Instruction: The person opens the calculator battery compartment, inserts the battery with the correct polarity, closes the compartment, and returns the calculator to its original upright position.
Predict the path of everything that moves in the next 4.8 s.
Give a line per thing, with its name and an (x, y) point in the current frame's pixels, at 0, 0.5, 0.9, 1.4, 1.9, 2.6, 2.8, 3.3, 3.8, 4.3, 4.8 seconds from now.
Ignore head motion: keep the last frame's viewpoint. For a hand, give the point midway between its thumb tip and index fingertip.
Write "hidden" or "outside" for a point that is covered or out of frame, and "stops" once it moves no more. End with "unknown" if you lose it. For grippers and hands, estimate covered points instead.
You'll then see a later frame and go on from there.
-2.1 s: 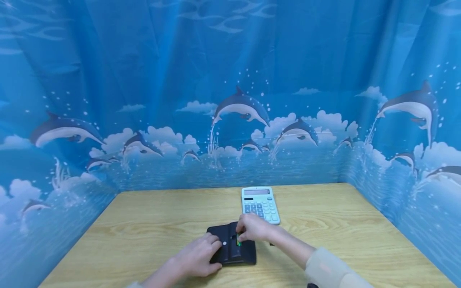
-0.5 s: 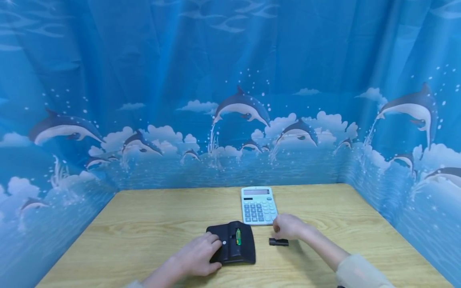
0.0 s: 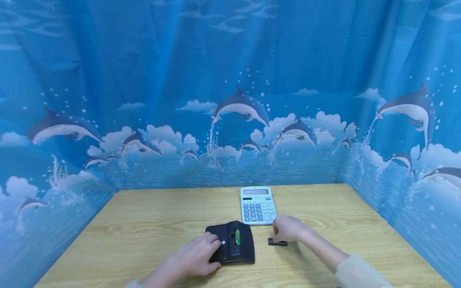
black battery cover: (278, 242) (277, 242) (274, 244) (272, 245) (275, 246) (256, 236) (252, 233) (238, 234) (236, 237) stops
right hand: (275, 240) (274, 243) (269, 243) (271, 239) (271, 239) (251, 229) (247, 227) (237, 229) (233, 230) (232, 233) (231, 234)

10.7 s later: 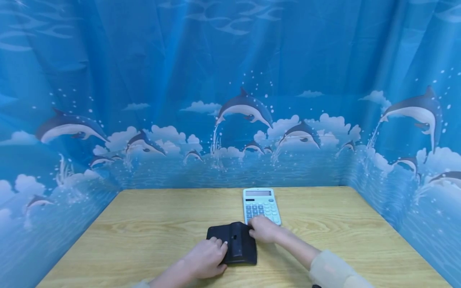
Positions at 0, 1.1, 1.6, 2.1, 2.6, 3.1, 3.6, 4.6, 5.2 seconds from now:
black calculator: (232, 243) (229, 238) (228, 230) (228, 224) (227, 223) (225, 218) (218, 208) stops
left hand: (225, 256) (221, 245) (222, 235) (220, 230) (215, 215) (209, 211) (201, 208) stops
right hand: (250, 233) (250, 234) (247, 235) (248, 229) (246, 214) (242, 210) (232, 213) stops

